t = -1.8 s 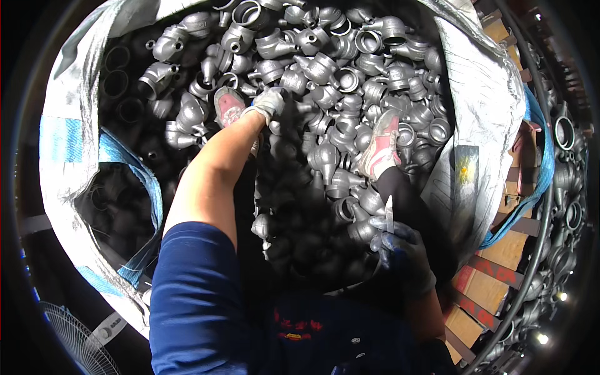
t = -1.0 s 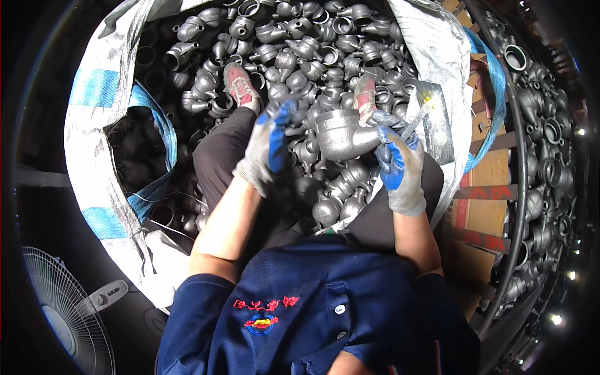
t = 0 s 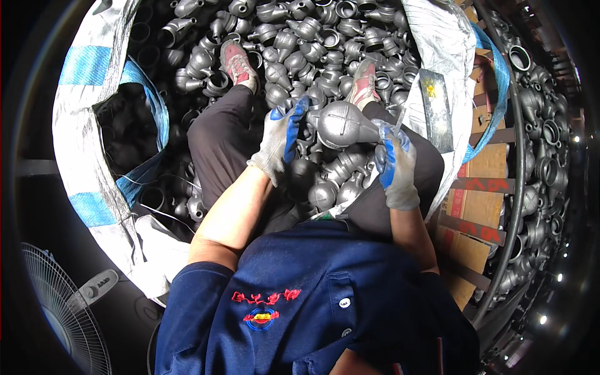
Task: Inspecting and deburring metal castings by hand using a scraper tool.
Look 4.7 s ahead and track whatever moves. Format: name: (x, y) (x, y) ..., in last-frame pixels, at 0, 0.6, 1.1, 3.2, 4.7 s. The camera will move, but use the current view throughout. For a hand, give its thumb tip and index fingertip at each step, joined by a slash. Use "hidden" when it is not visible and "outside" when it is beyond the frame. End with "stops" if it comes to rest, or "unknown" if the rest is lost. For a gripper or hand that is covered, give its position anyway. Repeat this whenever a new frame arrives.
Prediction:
grey metal elbow casting: (345, 125) (340, 128) (339, 130) (328, 118) (333, 125)
thin metal scraper blade: (399, 121) (395, 128) (396, 132) (382, 132) hidden
left hand: (306, 100)/(311, 110) (301, 98)/(306, 114) (310, 103)/(313, 114) (302, 99)/(334, 101) (326, 110)/(329, 97)
right hand: (388, 132)/(379, 125) (381, 141)/(373, 127) (383, 141)/(376, 138) (365, 160)/(356, 140) unknown

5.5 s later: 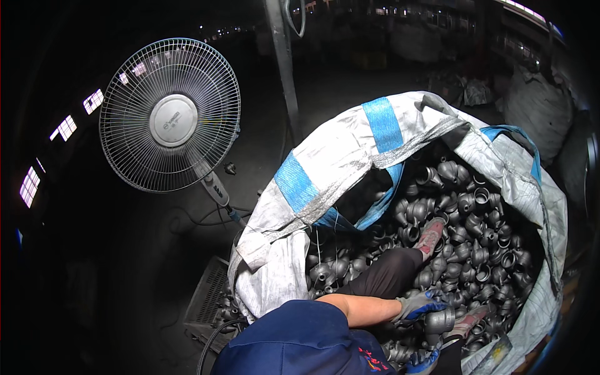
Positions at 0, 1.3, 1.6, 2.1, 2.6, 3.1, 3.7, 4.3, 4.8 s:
left hand: (435, 319)/(448, 310) (440, 309)/(446, 303) (433, 319)/(445, 316) (434, 314)/(443, 313) (435, 314)/(444, 306) (433, 311)/(440, 307) (440, 308)/(448, 302) (438, 299)/(446, 297) (440, 307)/(446, 300)

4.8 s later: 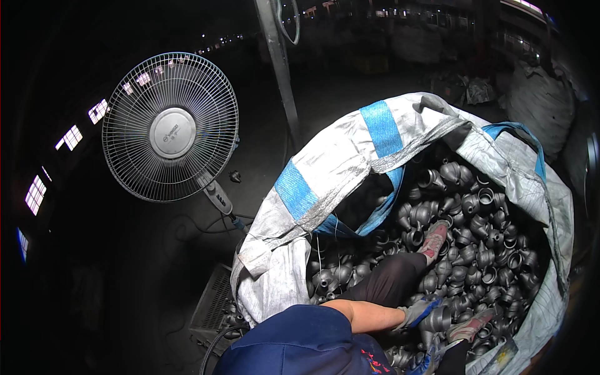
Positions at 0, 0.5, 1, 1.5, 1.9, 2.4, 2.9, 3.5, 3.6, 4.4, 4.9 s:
grey metal elbow casting: (435, 321) (435, 327) (438, 325) (444, 322) (445, 331) (447, 334) (453, 338) hidden hidden hidden hidden
thin metal scraper blade: (451, 346) (450, 349) (451, 347) (455, 346) (453, 357) (455, 363) hidden hidden hidden (463, 354) (459, 347)
left hand: (444, 312)/(450, 304) (442, 311)/(450, 306) (438, 317)/(449, 309) (444, 307)/(453, 303) (444, 310)/(455, 306) (444, 314)/(456, 309) (431, 327)/(445, 322) (435, 321)/(442, 324) (437, 322)/(443, 323) (411, 238)/(412, 235) (410, 212)/(405, 214)
right hand: (457, 316)/(480, 308) (436, 336)/(446, 332) (434, 343)/(432, 331) (435, 353)/(438, 349) (436, 359)/(445, 349) (437, 362)/(451, 352) (443, 362)/(452, 360) unknown

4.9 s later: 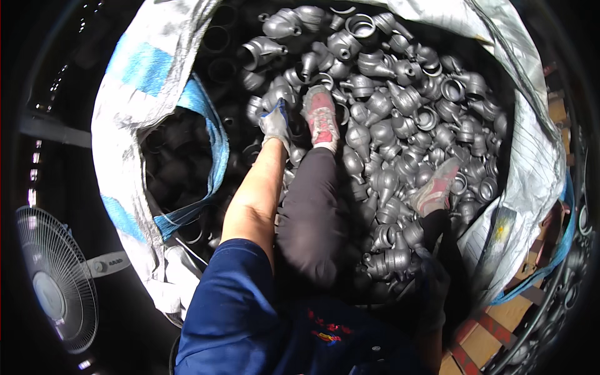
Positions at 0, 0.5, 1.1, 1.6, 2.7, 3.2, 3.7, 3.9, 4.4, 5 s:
grey metal elbow casting: (278, 96) (319, 106) (401, 271) (413, 275) (376, 265) (382, 277) (397, 264) stops
thin metal scraper blade: (437, 247) (436, 250) (477, 239) (471, 293) (404, 282) (433, 284) (439, 279) (441, 272) stops
left hand: (278, 99)/(274, 103) (315, 106)/(313, 103) (387, 250)/(392, 242) (384, 232)/(411, 236) (369, 224)/(391, 211) (372, 253)/(400, 218) (378, 233)/(392, 219) (378, 233)/(389, 222) (382, 241)/(397, 230) (383, 233)/(395, 228)
right hand: (426, 262)/(424, 251) (424, 268)/(421, 263) (456, 266)/(452, 243) (430, 294)/(447, 277) (383, 302)/(379, 283) (402, 297)/(406, 283) (418, 286)/(416, 277) (410, 281)/(411, 272) (409, 284)/(410, 268) (418, 284)/(416, 271)

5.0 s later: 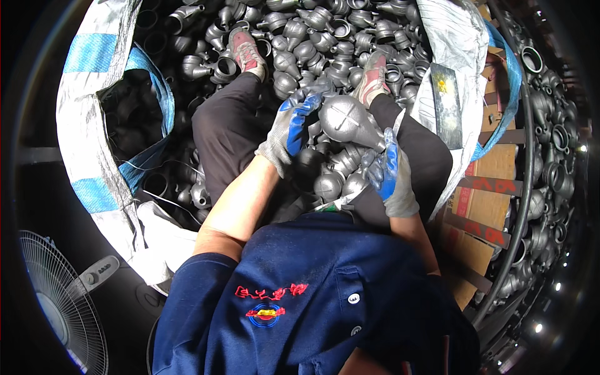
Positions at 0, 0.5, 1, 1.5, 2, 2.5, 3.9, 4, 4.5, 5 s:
grey metal elbow casting: (348, 121) (339, 127) (323, 135) (409, 115) (545, 137) hidden hidden hidden hidden hidden
grey metal elbow casting: (195, 67) (195, 67) (195, 67) hidden hidden hidden (218, 66) (230, 54) (347, 105) (323, 105)
thin metal scraper blade: (397, 126) (395, 118) (472, 132) (529, 150) (561, 165) hidden hidden hidden hidden hidden
left hand: (317, 95)/(329, 92) (316, 100)/(324, 98) (320, 124)/(325, 114) (308, 100)/(328, 110) (321, 107)/(333, 112) (216, 55)/(226, 42) (207, 64)/(205, 62) (215, 55)/(214, 49) (329, 89)/(330, 78) (311, 89)/(340, 85)
right hand: (382, 144)/(376, 137) (383, 142)/(375, 133) (357, 150)/(356, 135) (442, 143)/(428, 133) (551, 158)/(546, 155) (486, 153)/(477, 140) (363, 140)/(355, 137) (363, 138)/(357, 131) (366, 118)/(380, 98) (340, 140)/(346, 117)

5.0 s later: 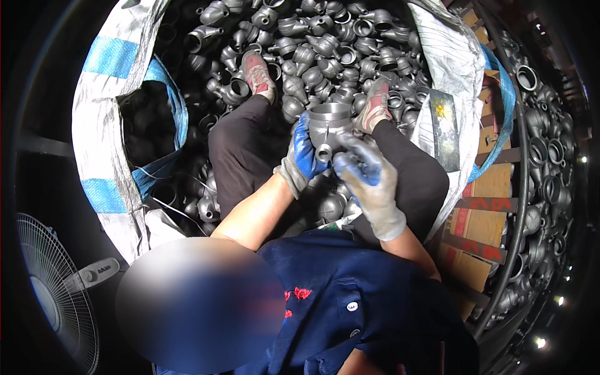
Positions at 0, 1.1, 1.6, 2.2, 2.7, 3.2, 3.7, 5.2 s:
grey metal elbow casting: (329, 129) (329, 128) (334, 128) (346, 128) (349, 130) (352, 138) (347, 137) (342, 138)
thin metal scraper blade: hidden (360, 149) (363, 148) (392, 141) (391, 137) (384, 139) (399, 134) hidden
left hand: (319, 114)/(345, 111) (304, 107)/(334, 108) (307, 107)/(336, 111) (313, 108)/(321, 98) (321, 113)/(328, 104) (326, 116)/(336, 103) (317, 112)/(327, 106) (334, 133)/(349, 136)
right hand: (343, 162)/(349, 141) (345, 167)/(350, 141) (343, 164)/(352, 138) (380, 156)/(375, 142) (391, 154)/(377, 147) (387, 152)/(374, 148) (395, 147)/(382, 153) (367, 147)/(369, 141)

